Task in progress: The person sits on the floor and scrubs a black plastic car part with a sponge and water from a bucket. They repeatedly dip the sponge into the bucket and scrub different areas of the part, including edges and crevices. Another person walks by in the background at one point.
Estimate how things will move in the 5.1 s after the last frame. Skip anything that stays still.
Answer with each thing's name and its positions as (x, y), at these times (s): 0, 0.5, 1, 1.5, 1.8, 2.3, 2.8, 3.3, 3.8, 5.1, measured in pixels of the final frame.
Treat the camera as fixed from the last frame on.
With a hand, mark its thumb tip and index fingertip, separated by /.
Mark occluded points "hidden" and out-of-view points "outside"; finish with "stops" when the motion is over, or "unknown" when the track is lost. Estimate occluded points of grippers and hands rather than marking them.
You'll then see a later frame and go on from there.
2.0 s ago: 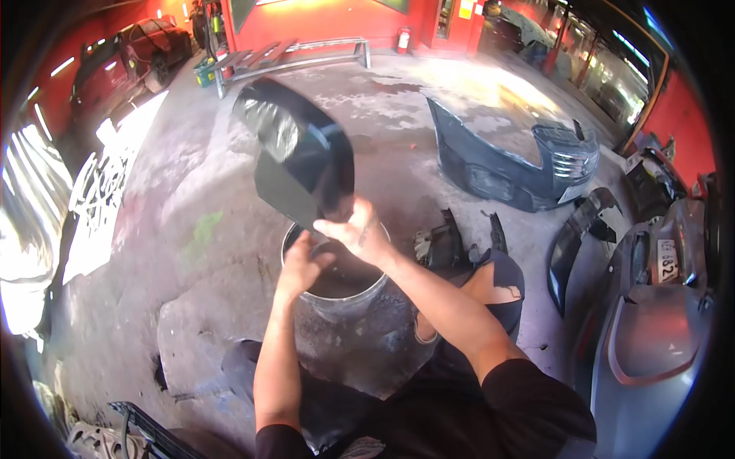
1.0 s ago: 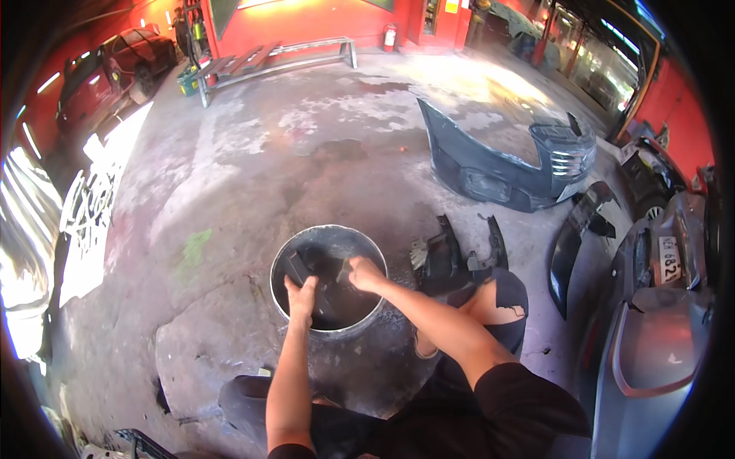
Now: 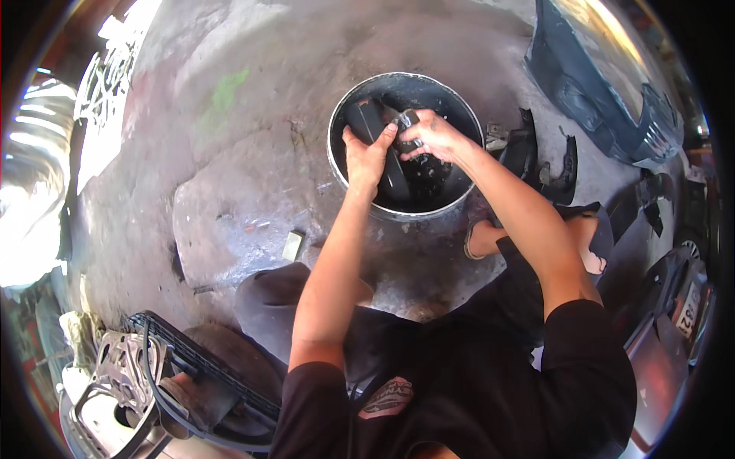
black plastic mud flap: (381, 149) (336, 130) (296, 151) (310, 149) (304, 149) (308, 144) (300, 151) (304, 143) (311, 144) (345, 169)
small dark and yellow scrubbing pad: (408, 126) (436, 129) (421, 132) (407, 138) (364, 173) (351, 173) (338, 174) (324, 174) (325, 188) hidden
left hand: (394, 128)/(352, 124) (297, 128)/(292, 92) (246, 191)/(237, 162) (255, 168)/(257, 152) (268, 159)/(257, 140) (283, 160)/(254, 132) (278, 162)/(268, 145) (275, 147)/(271, 132) (280, 143)/(279, 132) (275, 158)/(290, 138)
right hand: (403, 135)/(394, 128) (432, 141)/(428, 127) (417, 132)/(416, 123) (404, 149)/(406, 133) (368, 183)/(362, 176) (350, 217)/(349, 214) (339, 209)/(343, 207) (335, 191)/(326, 173) (331, 187)/(331, 180) (292, 143)/(291, 130)

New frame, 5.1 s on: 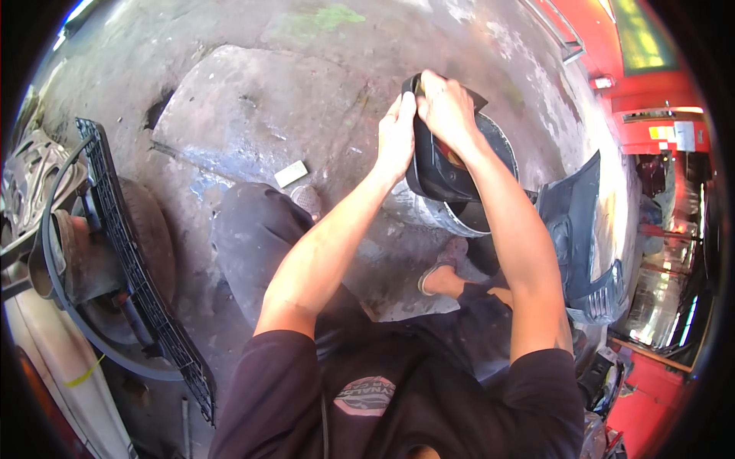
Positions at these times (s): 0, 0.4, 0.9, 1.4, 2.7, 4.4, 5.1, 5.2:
small dark and yellow scrubbing pad: hidden (459, 87) (432, 85) (449, 105) (427, 82) (477, 104) (432, 101) (427, 98)
left hand: (409, 96)/(416, 94) (418, 113)/(412, 98) (410, 121)/(415, 110) (420, 122)/(422, 119) (418, 121)/(420, 115) (419, 120)/(424, 118) (412, 126)/(417, 123) (410, 126)/(415, 123)
right hand: (419, 99)/(428, 91) (460, 92)/(462, 84) (433, 87)/(441, 84) (444, 105)/(452, 102) (425, 84)/(432, 82) (470, 102)/(474, 99) (444, 112)/(442, 109) (439, 108)/(437, 105)

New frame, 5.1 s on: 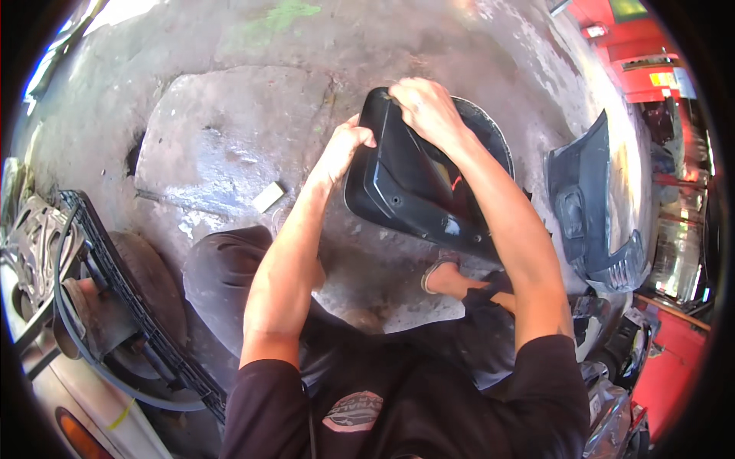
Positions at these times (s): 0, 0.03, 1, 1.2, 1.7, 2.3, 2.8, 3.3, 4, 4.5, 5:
black plastic mud flap: (413, 172) (413, 170) (404, 165) (410, 166) (413, 162) (411, 161) (358, 122) (448, 151) (431, 177) (422, 155) (415, 152)
small dark and yellow scrubbing pad: (394, 96) (387, 94) (406, 96) (398, 93) (413, 94) (447, 96) (546, 178) hidden hidden (447, 120) (449, 116)
left hand: (372, 136)/(381, 127) (370, 136)/(378, 127) (370, 129)/(379, 121) (371, 132)/(379, 117) (372, 134)/(381, 115) (367, 107)/(374, 113) (351, 28)/(312, 3) (494, 134)/(452, 77) (445, 162)/(419, 111) (435, 156)/(418, 102) (436, 155)/(414, 95)
right hand: (411, 107)/(408, 104) (405, 103)/(401, 101) (411, 95)/(415, 92) (407, 89)/(408, 86) (420, 95)/(429, 91) (454, 103)/(454, 91) (542, 176)/(539, 155) (441, 185)/(441, 180) (414, 168)/(411, 159) (469, 127)/(460, 120) (458, 115)/(456, 105)

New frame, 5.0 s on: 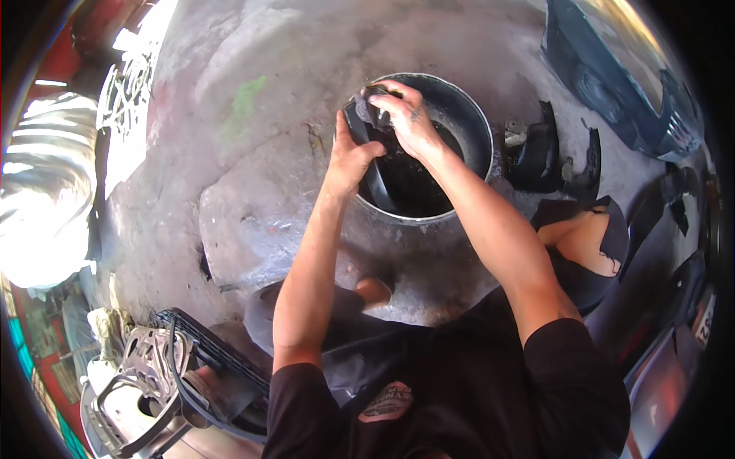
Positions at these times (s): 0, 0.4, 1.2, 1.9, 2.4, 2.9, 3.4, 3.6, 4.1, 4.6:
black plastic mud flap: (370, 155) (369, 115) (335, 159) (335, 127) (334, 123) (334, 125) (333, 120) (335, 125) (391, 144) (392, 178)
small dark and yellow scrubbing pad: (372, 106) (391, 106) (434, 108) (399, 172) (373, 169) (360, 132) (352, 140) (369, 142) (426, 129) (402, 140)
left hand: (381, 147)/(340, 110) (383, 100)/(333, 46) (276, 233)/(286, 189) (313, 166)/(318, 159) (317, 157)/(324, 151) (318, 155)/(325, 152) (324, 150)/(332, 146) (328, 152)/(334, 149) (359, 150)/(347, 154) (375, 152)/(343, 116)
right hand: (377, 98)/(371, 91) (416, 132)/(415, 128) (421, 99)/(427, 93) (410, 161)/(403, 159) (398, 174)/(377, 170) (387, 130)/(373, 123) (377, 154)/(365, 146) (376, 133)/(369, 125) (435, 120)/(429, 109) (418, 122)/(413, 114)

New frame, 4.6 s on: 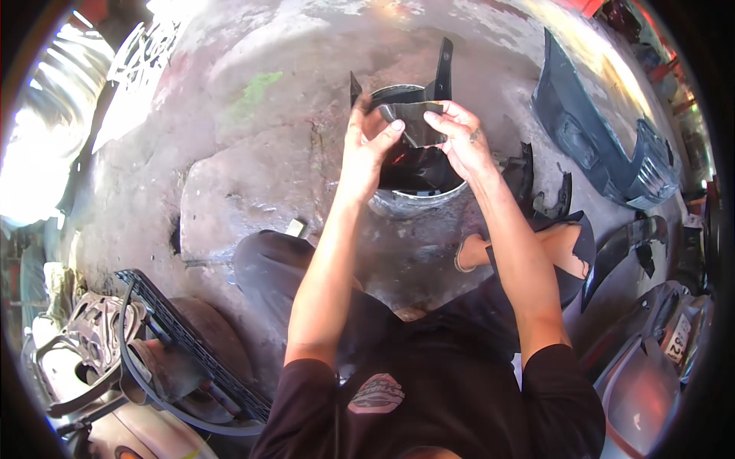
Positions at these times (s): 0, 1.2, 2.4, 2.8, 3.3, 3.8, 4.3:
black plastic mud flap: (408, 143) (408, 143) (370, 125) (363, 125) (363, 120) (363, 119) (379, 119)
small dark and yellow scrubbing pad: (415, 124) (425, 126) (383, 169) hidden hidden hidden hidden
left hand: (396, 122)/(374, 95) (372, 119)/(355, 115) (343, 152)/(340, 145) (341, 155)/(337, 147) (346, 152)/(344, 143) (341, 152)/(338, 142) (349, 152)/(344, 143)
right hand: (428, 115)/(425, 110) (422, 133)/(420, 125) (387, 185)/(389, 180) (390, 181)/(391, 177) (396, 178)/(395, 173) (379, 182)/(380, 181) (375, 191)/(374, 190)

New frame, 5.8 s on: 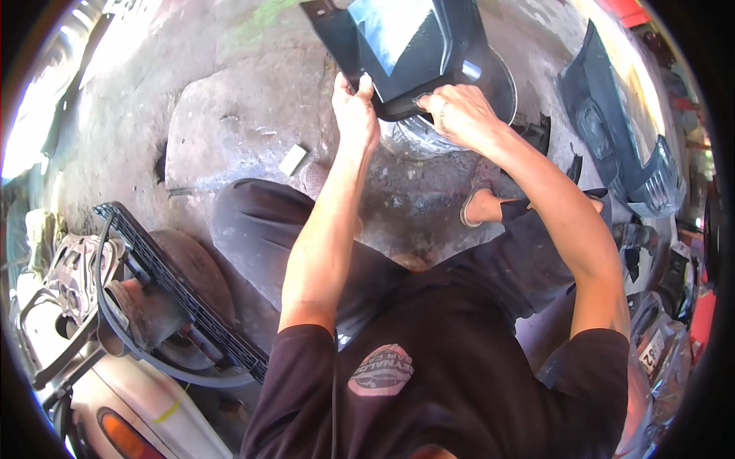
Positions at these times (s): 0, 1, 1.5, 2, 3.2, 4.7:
black plastic mud flap: (404, 46) (425, 51) (416, 51) (399, 55) (395, 51) (419, 46)
small dark and yellow scrubbing pad: (421, 102) hidden hidden (412, 78) hidden hidden
left hand: (370, 76)/(365, 66) (383, 69)/(378, 62) (369, 68)/(364, 61) (363, 62)/(355, 61) (353, 66)/(356, 65) (379, 52)/(382, 71)
right hand: (427, 112)/(426, 111) (451, 122)/(449, 118) (397, 113)/(397, 113) (422, 81)/(414, 75) (381, 88)/(389, 75) (388, 57)/(404, 59)

